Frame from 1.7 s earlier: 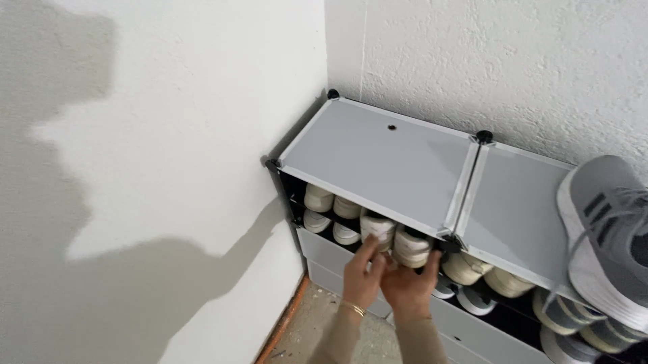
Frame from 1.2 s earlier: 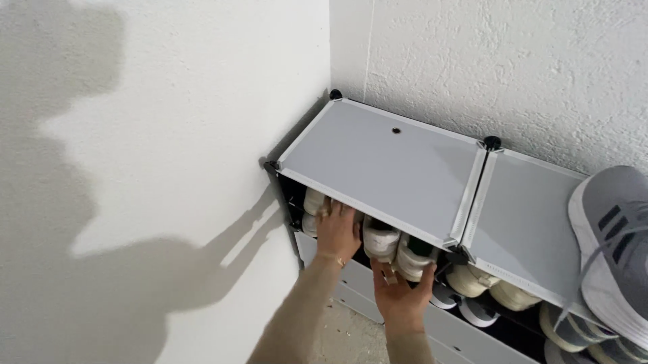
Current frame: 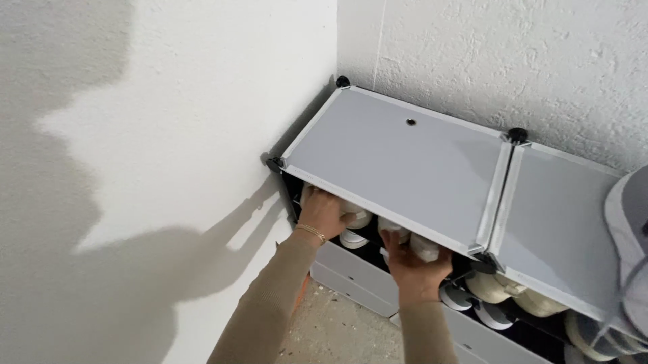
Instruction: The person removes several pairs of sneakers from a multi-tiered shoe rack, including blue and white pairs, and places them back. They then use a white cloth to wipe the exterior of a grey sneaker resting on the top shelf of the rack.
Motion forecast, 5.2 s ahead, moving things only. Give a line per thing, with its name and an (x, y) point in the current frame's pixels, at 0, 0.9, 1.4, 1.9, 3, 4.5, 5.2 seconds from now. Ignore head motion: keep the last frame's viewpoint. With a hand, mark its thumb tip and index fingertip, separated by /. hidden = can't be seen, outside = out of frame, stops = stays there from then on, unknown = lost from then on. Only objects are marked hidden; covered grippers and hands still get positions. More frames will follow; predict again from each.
white lace-up sneaker: (321, 226) (321, 226) (324, 228) (327, 229) (320, 249) (292, 329) (300, 238)
white lace-up sneaker: (352, 240) (352, 240) (351, 241) (357, 241) (352, 264) (331, 302) (340, 254)
left hand: (354, 215)/(346, 201) (329, 270)/(320, 249) (323, 224)/(321, 233) (326, 224)/(319, 233) (331, 256)/(330, 226) (316, 295)/(308, 301) (299, 248)/(309, 248)
right hand: (449, 236)/(428, 221) (364, 257)/(368, 239) (366, 246)/(368, 252) (352, 249)/(362, 249) (353, 288)/(352, 277) (376, 306)/(363, 308) (323, 299)/(333, 287)

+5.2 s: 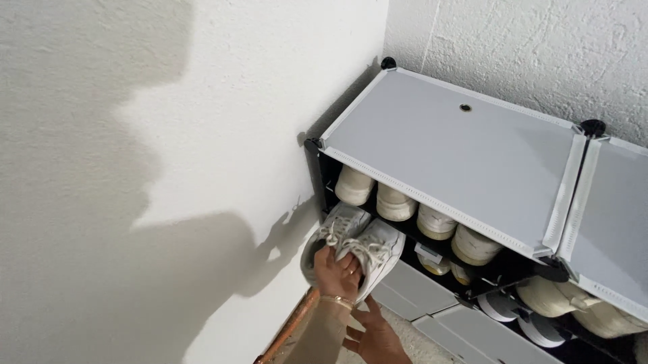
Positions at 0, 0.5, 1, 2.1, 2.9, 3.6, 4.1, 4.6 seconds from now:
white lace-up sneaker: (332, 238) (340, 235) (345, 237) (348, 211) stops
white lace-up sneaker: (374, 258) (385, 249) (379, 249) (378, 229) stops
left hand: (331, 248)/(341, 249) (348, 218)/(362, 214) (345, 266)/(334, 255) (416, 313)/(419, 305) outside outside outside outside
right hand: (354, 304)/(363, 293) (372, 274)/(364, 262) (387, 256)/(376, 264) (447, 309)/(447, 296) outside outside outside outside

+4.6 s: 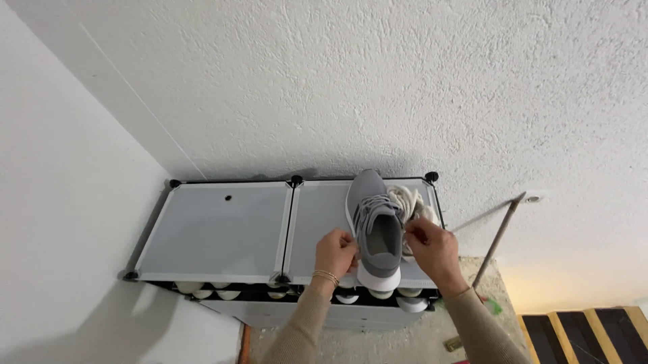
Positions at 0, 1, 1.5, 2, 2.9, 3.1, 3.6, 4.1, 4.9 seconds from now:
grey sneaker with dark stripes: (375, 231) (365, 228) (374, 233) (373, 233) (333, 229) (339, 243) (351, 251) stops
white cloth: (414, 212) (414, 212) (414, 212) (412, 232) (400, 237) (408, 243) (424, 240) (453, 253) (469, 282)
left hand: (358, 250)/(358, 248) (392, 267)/(384, 259) (385, 199)/(375, 214) (376, 199)/(371, 212) (356, 223)/(346, 234) (355, 229)/(336, 233) (413, 243)/(422, 270) (453, 275)/(442, 262) (416, 287)/(408, 261)
right hand: (407, 239)/(406, 231) (381, 212)/(389, 212) (377, 224)/(380, 220) (403, 249)/(410, 199) (399, 236)/(399, 205) (387, 224)/(392, 198) (415, 198)/(409, 197) (499, 242)/(473, 248) (512, 236)/(485, 237)

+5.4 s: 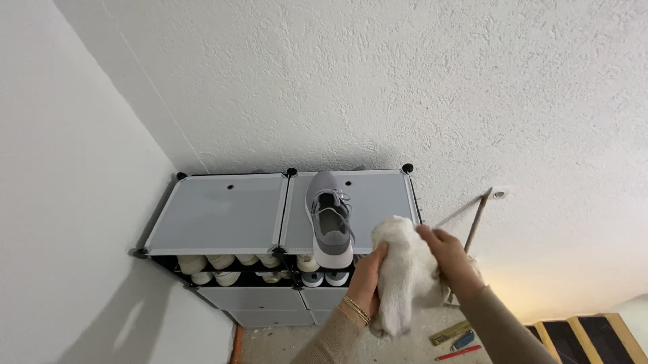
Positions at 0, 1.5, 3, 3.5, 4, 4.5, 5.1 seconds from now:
grey sneaker with dark stripes: (329, 218) (325, 210) (352, 197) (319, 203) (304, 215) (312, 220) (294, 242)
white cloth: (405, 273) (402, 208) (394, 164) (349, 212) (343, 233) (346, 198) (373, 216)
left hand: (385, 241)/(401, 254) (332, 194)/(324, 208) (332, 205)/(343, 199) (286, 222)/(309, 210) (276, 235)/(300, 220) (295, 238)/(302, 228) (319, 268)/(311, 277)
right hand: (419, 224)/(414, 236) (408, 187)/(391, 196) (391, 168)/(408, 150) (343, 217)/(359, 192) (336, 247)/(351, 214) (335, 212)/(355, 183) (369, 218)/(383, 187)

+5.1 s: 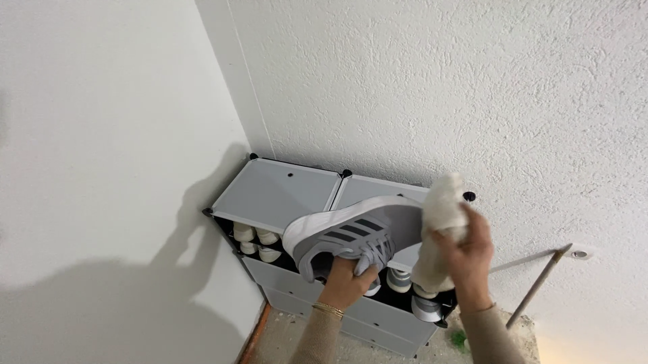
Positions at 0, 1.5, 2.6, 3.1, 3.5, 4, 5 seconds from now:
grey sneaker with dark stripes: (354, 236) (395, 269) (395, 239) (380, 233) (408, 243) (383, 227) (391, 230)
white cloth: (440, 231) (429, 249) (357, 216) (423, 229) (379, 220) (435, 224) (456, 231)
left hand: (373, 266)/(364, 272) (380, 271)/(381, 277) (380, 244)/(371, 254) (384, 243)/(383, 259) (386, 240)/(388, 246) (390, 234)/(377, 245) (393, 259)/(377, 254)
right hand: (436, 230)/(458, 204) (433, 246)/(430, 220) (325, 221)/(314, 211) (438, 254)/(420, 231) (340, 214)/(330, 207) (436, 248)/(432, 223) (445, 247)/(451, 220)

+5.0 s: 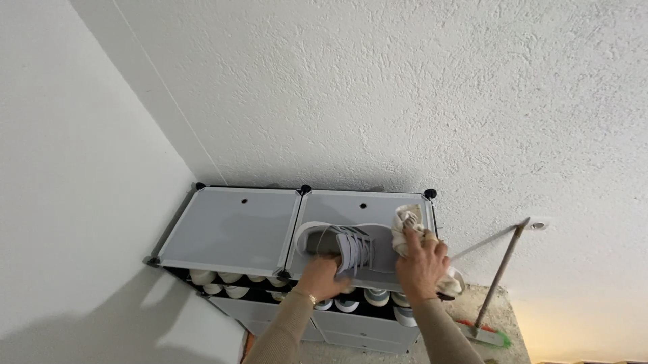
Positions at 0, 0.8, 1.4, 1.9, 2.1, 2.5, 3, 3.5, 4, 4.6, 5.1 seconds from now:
grey sneaker with dark stripes: (349, 249) (335, 248) (353, 260) (329, 227) (336, 233) (338, 229) (334, 231) (358, 249) (381, 330) outside (375, 350)
white cloth: (414, 237) (376, 218) (369, 202) (364, 253) (357, 229) (368, 238) (380, 258) (405, 254) (449, 352) outside outside
left hand: (356, 280)/(339, 277) (352, 229)/(349, 245) (339, 233)/(341, 239) (321, 223)/(324, 224) (346, 229)/(340, 231) (341, 273)/(345, 266) (354, 271)/(357, 269) (327, 316)/(335, 320) outside outside outside
right hand: (406, 255)/(407, 227) (366, 245)/(371, 218) (354, 191)/(366, 169) (354, 266)/(358, 242) (342, 227)/(349, 203) (352, 233)/(367, 213) (366, 252)/(385, 238) (414, 229)/(407, 226) (462, 321)/(442, 312) outside outside

